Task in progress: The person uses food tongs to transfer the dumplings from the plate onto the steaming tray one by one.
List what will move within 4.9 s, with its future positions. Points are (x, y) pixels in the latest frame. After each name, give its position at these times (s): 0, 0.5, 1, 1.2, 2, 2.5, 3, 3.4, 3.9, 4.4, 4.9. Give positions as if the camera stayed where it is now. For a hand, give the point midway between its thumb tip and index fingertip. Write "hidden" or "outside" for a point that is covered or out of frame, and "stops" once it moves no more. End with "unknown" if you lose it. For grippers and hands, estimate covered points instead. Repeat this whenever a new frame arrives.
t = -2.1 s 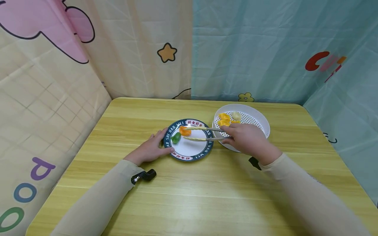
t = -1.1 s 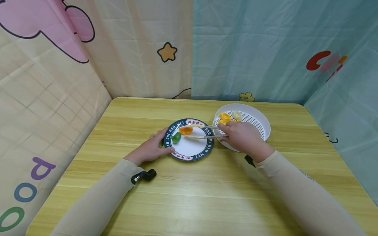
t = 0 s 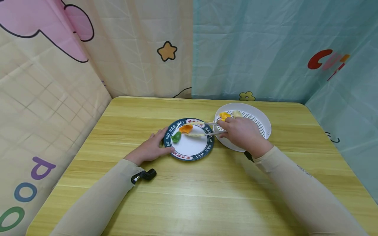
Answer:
metal tongs with beige tips: (207, 129) (207, 127) (207, 126) (207, 126) (209, 127) (215, 123) (252, 115) (272, 121) stops
orange dumpling: (186, 129) (186, 128) (185, 126) (185, 126) (185, 125) (188, 121) (225, 108) (245, 115) (249, 121) stops
right hand: (220, 133) (219, 131) (219, 130) (219, 130) (221, 132) (230, 128) (267, 122) (289, 132) (290, 134) (287, 129) (289, 132)

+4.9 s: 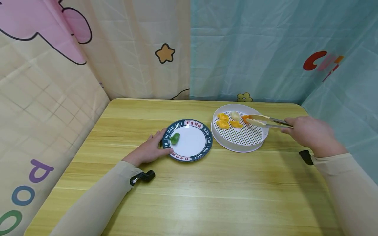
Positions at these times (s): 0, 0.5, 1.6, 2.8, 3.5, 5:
metal tongs with beige tips: (270, 122) (270, 122) (234, 122) (195, 139) (200, 136) (201, 134)
green dumpling: (175, 139) (175, 139) (175, 139) (175, 139) (179, 135) (181, 132)
right hand: (285, 132) (287, 134) (247, 127) (206, 143) (212, 141) (213, 139)

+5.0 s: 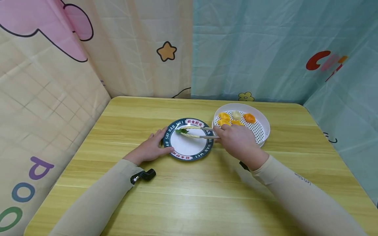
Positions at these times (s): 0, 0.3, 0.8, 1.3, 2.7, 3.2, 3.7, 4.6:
metal tongs with beige tips: (203, 133) (203, 133) (203, 133) (204, 132) (241, 123) (261, 130) (260, 134) (259, 128)
green dumpling: (182, 131) (182, 131) (182, 131) (185, 130) (214, 116) (233, 124) (237, 131) (238, 132)
right hand: (215, 138) (214, 138) (214, 138) (214, 138) (257, 131) (279, 144) (281, 148) (273, 140)

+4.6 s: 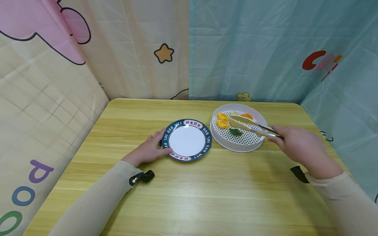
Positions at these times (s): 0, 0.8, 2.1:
metal tongs with beige tips: (257, 128) (203, 140) (199, 143)
right hand: (270, 140) (216, 148) (209, 151)

